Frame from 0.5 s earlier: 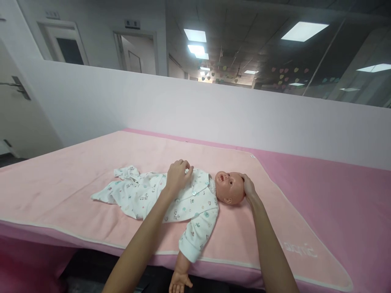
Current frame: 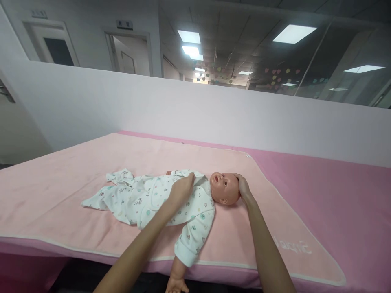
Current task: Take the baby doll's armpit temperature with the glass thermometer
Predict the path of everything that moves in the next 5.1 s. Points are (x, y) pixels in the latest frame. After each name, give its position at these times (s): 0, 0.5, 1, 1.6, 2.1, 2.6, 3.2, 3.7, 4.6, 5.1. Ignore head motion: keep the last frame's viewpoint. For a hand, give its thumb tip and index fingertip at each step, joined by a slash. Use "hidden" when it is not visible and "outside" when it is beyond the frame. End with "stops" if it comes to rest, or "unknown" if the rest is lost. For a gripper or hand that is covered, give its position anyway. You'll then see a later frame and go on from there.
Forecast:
glass thermometer with blue end: hidden hidden (223, 170) (248, 228) (243, 228) stops
left hand: (193, 179)/(194, 181) (198, 161)/(197, 164) (200, 188)/(197, 189) (204, 182)/(202, 184) (194, 170)/(195, 171) (201, 182)/(204, 183) (200, 183)/(203, 182) stops
right hand: (236, 174)/(229, 175) (201, 176)/(200, 176) (246, 172)/(238, 172) (260, 241)/(257, 233) (198, 191)/(195, 178) (204, 187)/(199, 185) (201, 188)/(199, 185) (201, 188)/(202, 184) (201, 189)/(199, 185) (200, 190)/(199, 189)

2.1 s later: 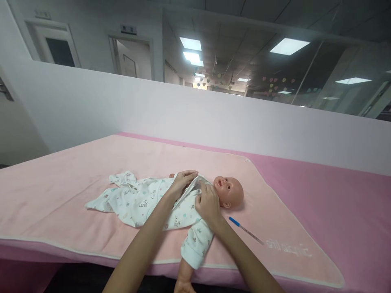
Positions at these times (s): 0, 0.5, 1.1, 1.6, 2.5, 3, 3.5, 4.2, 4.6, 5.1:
left hand: (199, 173)/(199, 174) (206, 185)/(208, 186) (205, 186)/(207, 185) (204, 189)/(207, 187) (203, 187)/(206, 185) (204, 189)/(205, 186) (204, 189)/(205, 185) (204, 190)/(205, 182) (188, 201)/(191, 190) (159, 196)/(170, 191)
right hand: (202, 194)/(199, 182) (208, 190)/(204, 188) (206, 191)/(203, 188) (206, 191)/(206, 187) (206, 192)/(203, 187) (204, 193)/(204, 192) (205, 192)/(204, 190) (207, 191)/(204, 188) (202, 195)/(195, 193) (188, 197)/(186, 194)

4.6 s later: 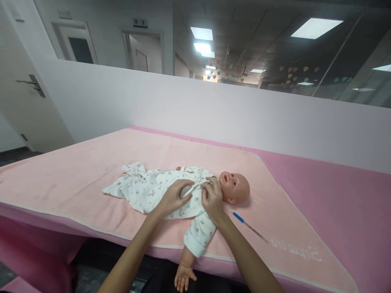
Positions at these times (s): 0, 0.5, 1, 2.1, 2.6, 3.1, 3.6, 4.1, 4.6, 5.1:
left hand: (193, 193)/(196, 183) (166, 187)/(176, 183) (190, 189)/(196, 184) (191, 191)/(195, 181) (190, 190)/(195, 184) (190, 190)/(193, 186) (192, 188)/(194, 188) (191, 190)/(193, 186) (179, 193)/(182, 188) (176, 192)/(181, 189)
right hand: (207, 189)/(200, 186) (194, 190)/(191, 187) (196, 188)/(193, 188) (198, 189)/(192, 187) (198, 189)/(193, 187) (197, 189)/(193, 188) (199, 186)/(195, 186) (200, 187)/(196, 186) (185, 191)/(183, 188) (183, 190)/(184, 192)

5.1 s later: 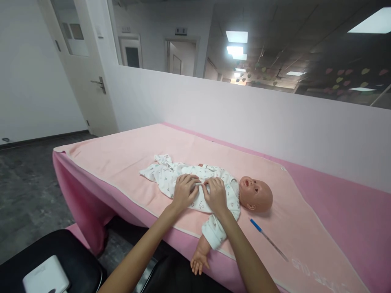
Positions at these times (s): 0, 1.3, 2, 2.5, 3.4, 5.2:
left hand: (197, 185)/(201, 184) (197, 184)/(200, 184) (195, 184)/(196, 183) (200, 191)/(203, 189) (200, 188)/(202, 186) (190, 180)/(192, 177)

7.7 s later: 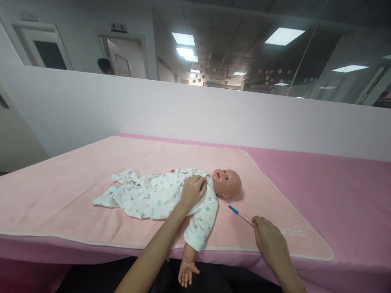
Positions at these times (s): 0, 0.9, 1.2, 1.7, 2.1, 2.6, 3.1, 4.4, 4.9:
glass thermometer with blue end: (245, 218) (238, 214) (269, 144) (242, 171) (221, 192) (233, 215) hidden (231, 214) (231, 214)
left hand: (205, 183)/(206, 183) (205, 183)/(207, 184) (204, 184)/(206, 184) (204, 183)/(206, 184) (204, 184)/(207, 184) (200, 180)/(201, 181) (202, 184)/(205, 184) (199, 178)/(201, 183) (181, 177)/(185, 174)
right hand: (258, 223)/(253, 226) (232, 203)/(232, 217) (244, 145)/(238, 167) (244, 129)/(238, 162) (222, 169)/(227, 190) (231, 214)/(225, 211) (229, 209)/(217, 205) (202, 183)/(196, 174) (207, 183)/(201, 173)

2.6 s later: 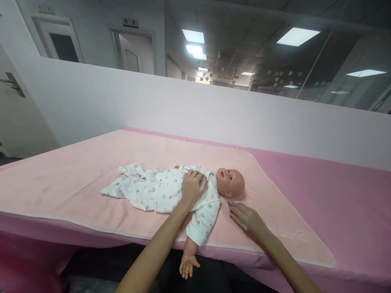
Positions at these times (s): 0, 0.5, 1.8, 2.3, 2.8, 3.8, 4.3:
left hand: (204, 177)/(205, 179) (206, 182)/(209, 182) (203, 175)/(205, 181) (186, 173)/(190, 171) (191, 185)/(194, 186) (192, 183)/(195, 184) (192, 187)/(193, 187)
right hand: (234, 214)/(228, 210) (232, 209)/(220, 203) (206, 181)/(200, 172) (211, 181)/(206, 170) (203, 187)/(194, 183) (197, 187)/(192, 183) (197, 186)/(193, 183)

